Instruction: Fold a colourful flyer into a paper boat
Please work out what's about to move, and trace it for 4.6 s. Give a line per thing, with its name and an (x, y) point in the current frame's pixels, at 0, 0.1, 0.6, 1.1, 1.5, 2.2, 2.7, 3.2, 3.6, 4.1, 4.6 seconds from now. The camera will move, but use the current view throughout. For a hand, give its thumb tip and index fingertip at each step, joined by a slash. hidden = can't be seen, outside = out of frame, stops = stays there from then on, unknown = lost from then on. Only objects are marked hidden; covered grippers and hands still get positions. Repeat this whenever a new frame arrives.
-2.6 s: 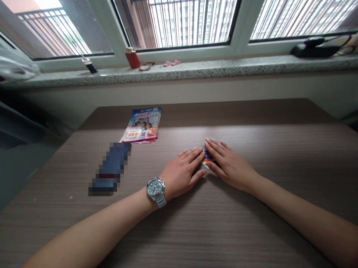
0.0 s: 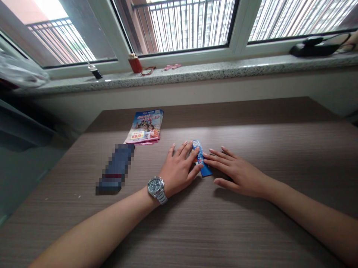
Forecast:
colourful folded flyer: (201, 159) (201, 158) (204, 155) (203, 157) (204, 158) (205, 159) (205, 159) (205, 155) (206, 154) (207, 158) (207, 161)
left hand: (202, 166)/(201, 150) (203, 168)/(201, 153) (206, 175)/(208, 158) (202, 171)/(204, 160) (201, 168)/(204, 158) (199, 167)/(202, 161) (201, 167)/(201, 162) (198, 161)/(199, 159) (199, 161)/(200, 160) (200, 161)/(198, 165) (200, 166)/(205, 164)
right hand: (215, 181)/(203, 162) (216, 180)/(203, 161) (217, 173)/(207, 158) (218, 168)/(208, 157) (218, 169)/(207, 163) (218, 168)/(209, 163) (218, 167)/(209, 163) (221, 163)/(214, 158) (217, 169)/(207, 161) (214, 168)/(209, 164) (215, 170)/(211, 166)

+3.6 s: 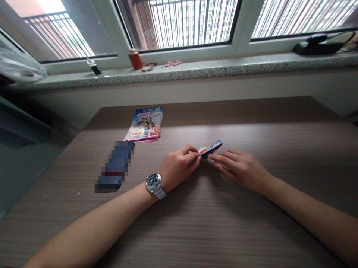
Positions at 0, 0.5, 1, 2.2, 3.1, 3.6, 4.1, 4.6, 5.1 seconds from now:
colourful folded flyer: (207, 152) (208, 156) (208, 159) (206, 159) (206, 162) (207, 163) (208, 161) (209, 156) (210, 151)
left hand: (200, 159)/(201, 158) (201, 159)/(199, 163) (201, 164)/(206, 162) (198, 163)/(199, 162) (198, 166)/(203, 167) (196, 170)/(202, 165) (199, 169)/(203, 161) (204, 170)/(204, 164) (206, 166)/(203, 140)
right hand: (218, 168)/(208, 159) (215, 166)/(210, 162) (216, 168)/(211, 164) (217, 166)/(213, 163) (214, 170)/(211, 166) (217, 169)/(212, 165) (218, 167)/(210, 162) (216, 167)/(213, 168) (216, 162)/(211, 162)

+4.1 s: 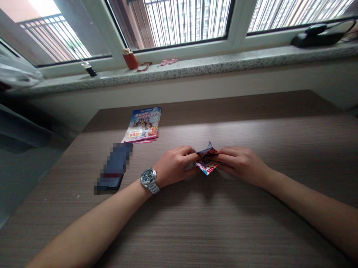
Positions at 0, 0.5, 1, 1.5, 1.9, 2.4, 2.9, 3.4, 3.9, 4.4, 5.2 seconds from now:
colourful folded flyer: (207, 159) (207, 154) (209, 149) (210, 148) (209, 150) (210, 150) (207, 151) (207, 155) (206, 162) stops
left hand: (198, 168)/(202, 159) (203, 168)/(203, 162) (204, 164)/(201, 137) (205, 160)/(203, 160) (203, 160)/(202, 163) (204, 159)/(203, 158) (203, 157)/(202, 158) (201, 158)/(198, 151) (202, 164)/(204, 154) (203, 162)/(203, 157) (204, 162)/(203, 159)
right hand: (217, 165)/(209, 160) (215, 165)/(212, 166) (215, 160)/(209, 160) (214, 157)/(210, 160) (216, 156)/(211, 153) (215, 156)/(212, 156) (218, 153)/(217, 151) (216, 157)/(218, 161) (213, 160)/(214, 163) (214, 159)/(215, 156) (210, 164)/(208, 156)

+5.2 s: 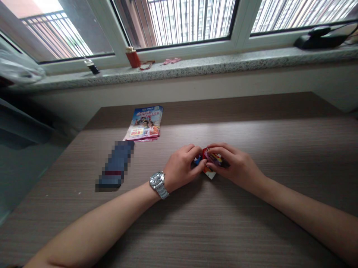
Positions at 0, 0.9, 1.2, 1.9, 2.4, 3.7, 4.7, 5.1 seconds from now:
left hand: (205, 162)/(203, 159) (206, 161)/(205, 160) (205, 160)/(204, 160) (202, 159)/(201, 161) (202, 159)/(201, 161) (205, 165)/(205, 156) (204, 172)/(211, 159) (200, 169)/(210, 160)
right hand: (211, 164)/(209, 157) (214, 162)/(205, 155) (214, 165)/(204, 157) (215, 168)/(203, 160) (215, 169)/(204, 162) (215, 162)/(212, 154) (218, 158)/(211, 151) (217, 167)/(208, 155)

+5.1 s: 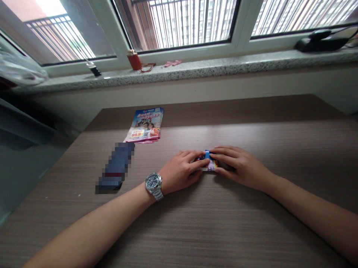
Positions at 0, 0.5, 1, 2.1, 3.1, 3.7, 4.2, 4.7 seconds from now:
colourful folded flyer: (209, 162) (209, 161) (211, 160) (212, 165) (209, 164) (208, 169) stops
left hand: (201, 171)/(210, 162) (200, 169)/(210, 161) (201, 164)/(208, 160) (204, 170)/(213, 160) (204, 168)/(207, 154) (207, 167)/(204, 161) (205, 166)/(204, 162) (204, 164)/(203, 163)
right hand: (218, 169)/(208, 158) (217, 170)/(209, 156) (221, 163)/(214, 157) (219, 157)/(213, 152) (217, 163)/(215, 158) (216, 165)/(214, 160) (216, 166)/(217, 162) (215, 165)/(212, 163)

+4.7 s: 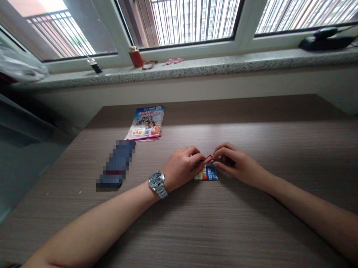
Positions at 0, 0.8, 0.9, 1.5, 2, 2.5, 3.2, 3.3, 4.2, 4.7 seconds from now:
right hand: (216, 164)/(213, 162) (215, 162)/(215, 165) (215, 162)/(216, 165) (211, 168)/(213, 160) (212, 164)/(208, 157) (212, 166)/(206, 157) (213, 169)/(207, 165) (213, 169)/(206, 165) (214, 170)/(205, 164) (215, 170)/(204, 162)

